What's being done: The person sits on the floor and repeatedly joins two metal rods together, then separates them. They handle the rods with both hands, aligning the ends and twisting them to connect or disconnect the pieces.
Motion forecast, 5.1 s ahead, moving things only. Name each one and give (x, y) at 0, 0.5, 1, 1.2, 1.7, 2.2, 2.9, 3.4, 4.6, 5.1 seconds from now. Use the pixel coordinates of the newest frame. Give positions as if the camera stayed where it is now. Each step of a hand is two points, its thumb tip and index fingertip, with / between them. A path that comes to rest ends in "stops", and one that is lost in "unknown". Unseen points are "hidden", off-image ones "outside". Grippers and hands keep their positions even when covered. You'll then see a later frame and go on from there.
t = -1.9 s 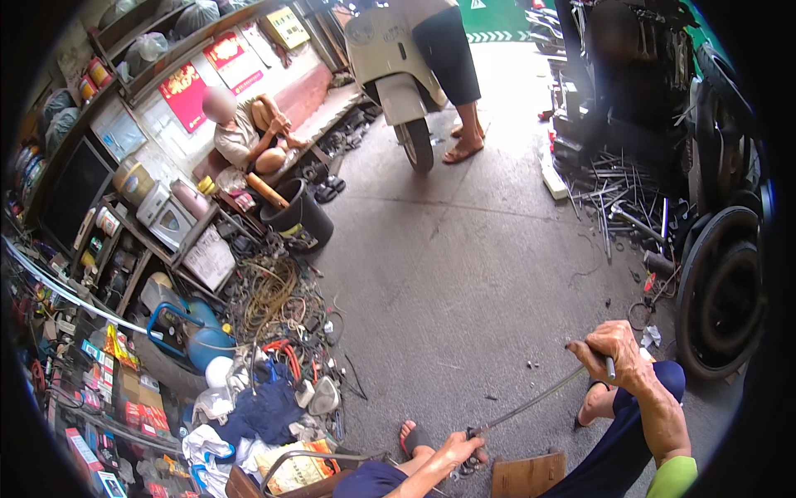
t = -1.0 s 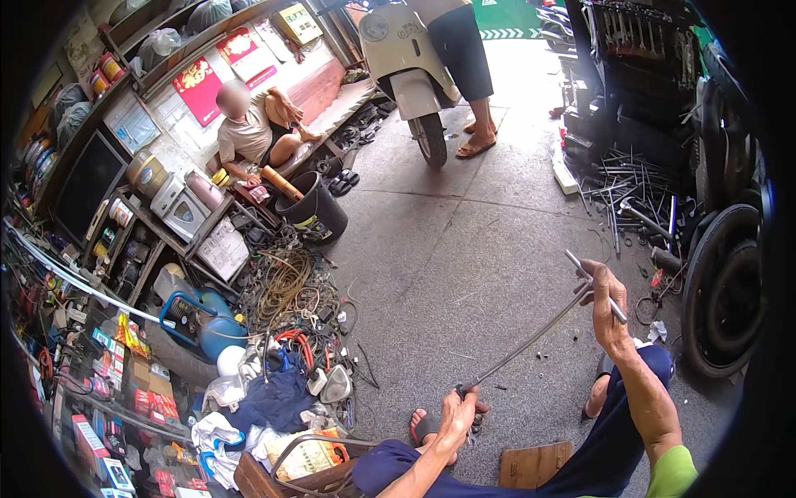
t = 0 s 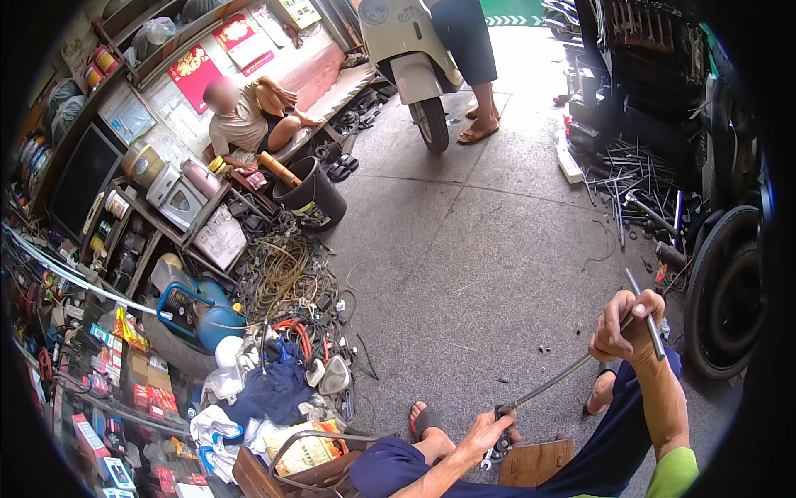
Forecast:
T-handle socket wrench: (572, 370) (568, 365) (536, 343) (525, 325) (516, 304) (596, 315) (598, 357) (599, 358) (586, 337) (610, 317)
round metal part with small spanner: (500, 439) (501, 445) (502, 451) (503, 438) (493, 434) (513, 437) (513, 431) (463, 392) (474, 406) (455, 397)
left hand: (514, 411)/(516, 424) (512, 418)/(515, 426) (510, 417)/(515, 431) (504, 407)/(511, 417) (489, 403)/(497, 414) (516, 404)/(523, 416) (518, 400)/(522, 412) (455, 358)/(469, 372) (486, 376)/(490, 385) (463, 366)/(467, 371)
right hand: (642, 307)/(614, 338) (626, 278)/(583, 325) (533, 319)/(527, 346) (520, 303)/(518, 329) (505, 309)/(522, 341) (582, 323)/(593, 335) (595, 316)/(590, 351) (596, 318)/(596, 345) (580, 338)/(601, 343) (725, 236)/(715, 286)

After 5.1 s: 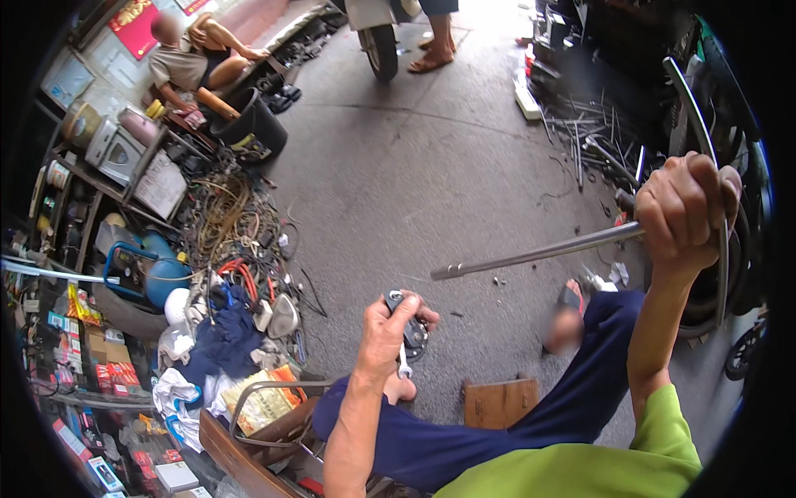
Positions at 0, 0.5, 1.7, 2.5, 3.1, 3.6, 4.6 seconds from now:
T-handle socket wrench: (597, 239) (567, 249) (510, 239) (581, 264) (618, 253) (603, 274) (583, 292)
round metal part with small spanner: (409, 334) (421, 332) (404, 338) (406, 349) (467, 387) (451, 396) (453, 405)
left hand: (415, 297)/(420, 304) (429, 300)/(435, 303) (403, 306)/(409, 312) (411, 312)/(418, 315) (473, 368)/(480, 386) (476, 364)/(477, 375) (483, 377)/(480, 389)
right hand: (731, 169)/(715, 222) (700, 179)/(686, 231) (621, 144)/(556, 192) (588, 208)/(536, 186) (649, 163)/(590, 159) (704, 225)/(584, 215) (681, 218)/(582, 230)

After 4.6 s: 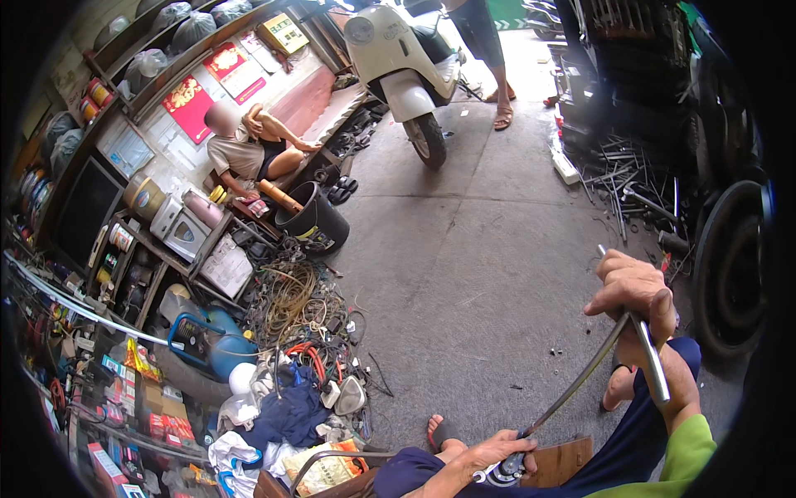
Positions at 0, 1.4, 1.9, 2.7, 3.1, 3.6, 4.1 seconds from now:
T-handle socket wrench: (593, 365) (552, 324) (567, 335) (568, 354) (561, 354) (566, 358) (566, 345)
round metal part with small spanner: (507, 467) (508, 425) (510, 433) (495, 444) (499, 444) (508, 452) (504, 440)
left hand: (536, 441)/(533, 451) (512, 392)/(519, 404) (519, 394)/(528, 418) (504, 415)/(509, 425) (506, 416)/(512, 425) (513, 415)/(518, 423) (509, 410)/(515, 415)
right hand: (670, 290)/(597, 313) (601, 264)/(581, 226) (636, 199)/(622, 245) (606, 267)/(581, 286) (601, 264)/(577, 287) (606, 253)/(585, 277) (610, 255)/(590, 263)

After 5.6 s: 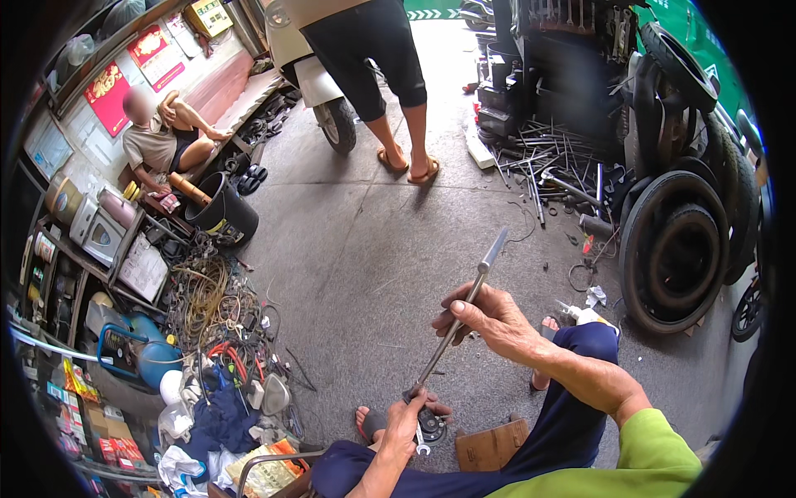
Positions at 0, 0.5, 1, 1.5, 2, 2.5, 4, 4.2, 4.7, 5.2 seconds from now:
T-handle socket wrench: (460, 317) (469, 306) (461, 317) (460, 311) (464, 313) (479, 315) (496, 370) (519, 338) (510, 364) (504, 382)
round metal part with small spanner: (427, 422) (427, 419) (431, 422) (429, 421) (436, 428) (440, 425) (398, 429) (291, 355) (442, 406) (430, 371)
left hand: (421, 391)/(433, 398) (420, 385)/(431, 393) (423, 388)/(435, 395) (424, 389)/(435, 397) (435, 394)/(445, 402) (442, 395)/(451, 402) (409, 406)/(410, 414) (304, 359)/(310, 368) (444, 404)/(434, 406) (437, 372)/(426, 374)
right hand: (456, 304)/(444, 304) (454, 314)/(447, 307) (455, 320)/(456, 313) (456, 330)/(442, 315) (456, 320)/(449, 294) (493, 283)/(512, 211) (543, 324)/(557, 328) (566, 305)/(568, 310) (495, 369)/(509, 366) (501, 389)/(504, 387)

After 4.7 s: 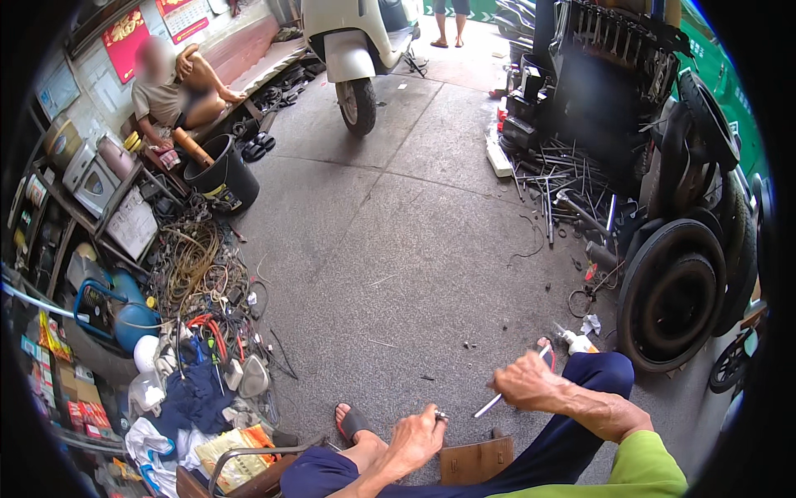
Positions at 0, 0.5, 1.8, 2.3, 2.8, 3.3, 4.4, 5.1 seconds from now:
T-handle socket wrench: (512, 383) (497, 398) (489, 405) (502, 350) (512, 328) (508, 330) (518, 333) (527, 316)
round metal part with small spanner: (439, 418) (433, 381) (424, 404) (387, 410) (389, 406) (396, 395) (319, 338) (321, 363)
left hand: (442, 417)/(430, 417) (441, 384)/(428, 384) (436, 404)/(427, 407) (392, 373)/(399, 383) (396, 373)/(402, 381) (416, 367)/(417, 377) (295, 316)/(314, 320) (317, 327)/(333, 335)
right hand: (497, 387)/(511, 385) (494, 406)/(497, 404) (476, 407)/(492, 417) (523, 351)/(512, 364) (522, 315)/(518, 342) (516, 317)/(514, 345) (516, 316)/(517, 347) (557, 287)/(565, 327)

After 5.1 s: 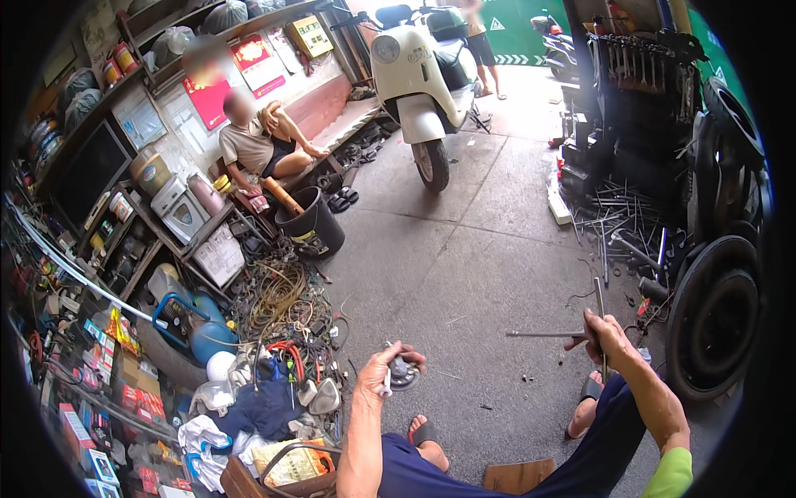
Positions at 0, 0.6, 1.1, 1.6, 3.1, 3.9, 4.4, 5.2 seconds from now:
T-handle socket wrench: (566, 335) (533, 342) (520, 346) (510, 351) (516, 353) (513, 357) (513, 362) (517, 353)
round metal part with small spanner: (398, 371) (407, 354) (411, 350) (413, 350) stops
left hand: (399, 342)/(410, 350) (416, 343)/(416, 346) (423, 342)/(420, 343) stops
right hand: (590, 308)/(598, 343) (602, 306)/(608, 347) (581, 312)/(591, 356) (576, 316)/(588, 353) (578, 322)/(588, 361) (577, 328)/(588, 365) (576, 331)/(587, 369) (579, 324)/(591, 362)

